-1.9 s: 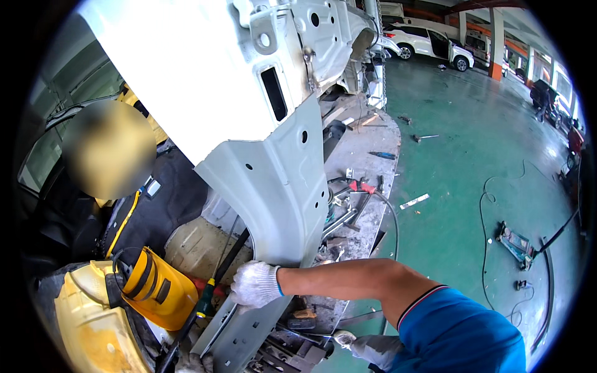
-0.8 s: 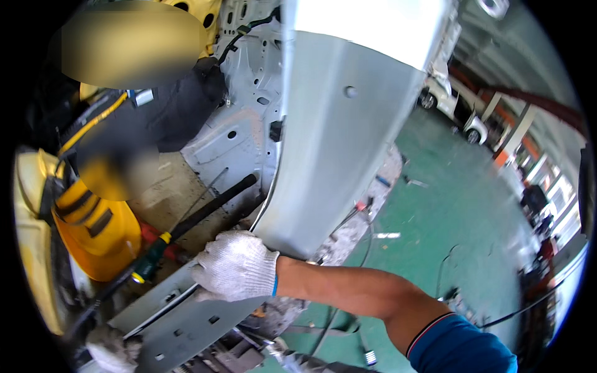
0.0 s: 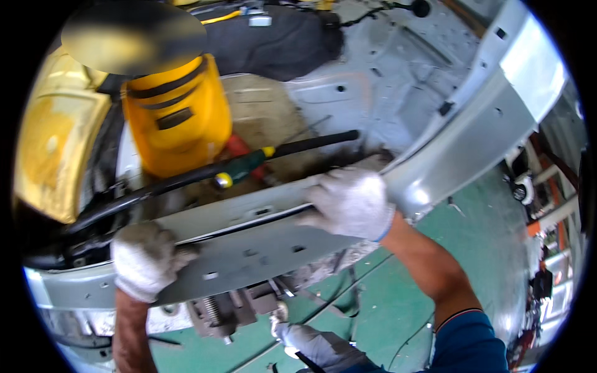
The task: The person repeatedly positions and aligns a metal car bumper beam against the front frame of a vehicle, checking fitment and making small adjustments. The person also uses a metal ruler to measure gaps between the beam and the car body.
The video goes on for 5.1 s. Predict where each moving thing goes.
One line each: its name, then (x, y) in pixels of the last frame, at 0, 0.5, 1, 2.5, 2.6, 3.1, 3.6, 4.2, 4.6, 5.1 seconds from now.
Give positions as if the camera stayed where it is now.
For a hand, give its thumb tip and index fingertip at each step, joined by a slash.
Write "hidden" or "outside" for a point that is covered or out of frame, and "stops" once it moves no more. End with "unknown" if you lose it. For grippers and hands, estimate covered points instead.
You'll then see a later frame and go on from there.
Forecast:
long screwdriver with green and yellow handle: (277, 146) (277, 146) (280, 153) (292, 357) (287, 358) (271, 349) (269, 348) (268, 349) (268, 347) (269, 344)
left hand: (193, 255)/(165, 250) (202, 265)/(170, 261) (203, 255)/(180, 247) (202, 251)/(176, 243) (200, 249)/(175, 242) (199, 250)/(172, 240) (197, 249)/(172, 239) (197, 248)/(170, 240) (199, 251)/(171, 244) (200, 254)/(172, 245)
right hand: (304, 222)/(322, 202) (240, 148)/(264, 143) (261, 150)/(273, 152) (268, 332)/(261, 300) (265, 331)/(257, 300) (256, 327)/(248, 297) (253, 324)/(247, 294) (251, 325)/(246, 293) (256, 328)/(249, 297) (252, 327)/(251, 295)

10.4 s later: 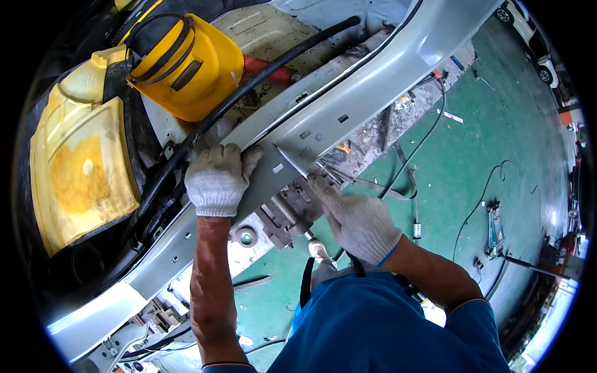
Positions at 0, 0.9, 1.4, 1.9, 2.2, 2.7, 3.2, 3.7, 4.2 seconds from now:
long screwdriver with green and yellow handle: (354, 223) (379, 225) (388, 229) (398, 238) (421, 280) (391, 188) (375, 165) hidden hidden
left hand: (258, 151)/(232, 157) (259, 149)/(233, 154) (259, 150)/(234, 154) (257, 150)/(231, 154) (260, 150)/(234, 154) (258, 156)/(233, 160) (263, 160)/(230, 171) (264, 164)/(233, 173) (263, 157)/(235, 163)
right hand: (329, 209)/(316, 173) (339, 205)/(319, 163) (346, 208)/(326, 171) (361, 226)/(343, 190) (385, 266)/(383, 256) (385, 194)/(383, 196) (364, 144)/(368, 141) (369, 142)/(358, 131) (375, 124)/(354, 119)

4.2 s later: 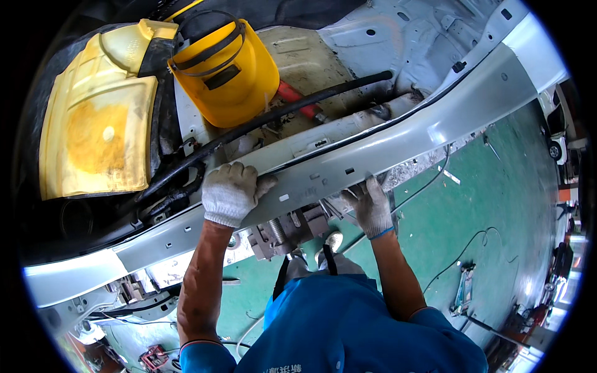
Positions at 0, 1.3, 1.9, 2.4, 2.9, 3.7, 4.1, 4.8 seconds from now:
long screwdriver with green and yellow handle: hidden (375, 201) (379, 266) (362, 272) (408, 288) (362, 239) (395, 289) (376, 259)
right hand: (375, 179)/(359, 167) (369, 205)/(369, 204) (378, 278)/(381, 253) (348, 265)/(342, 236) (403, 280)/(409, 265) (359, 242)/(359, 247) (388, 293)/(389, 288) (361, 253)/(356, 225)

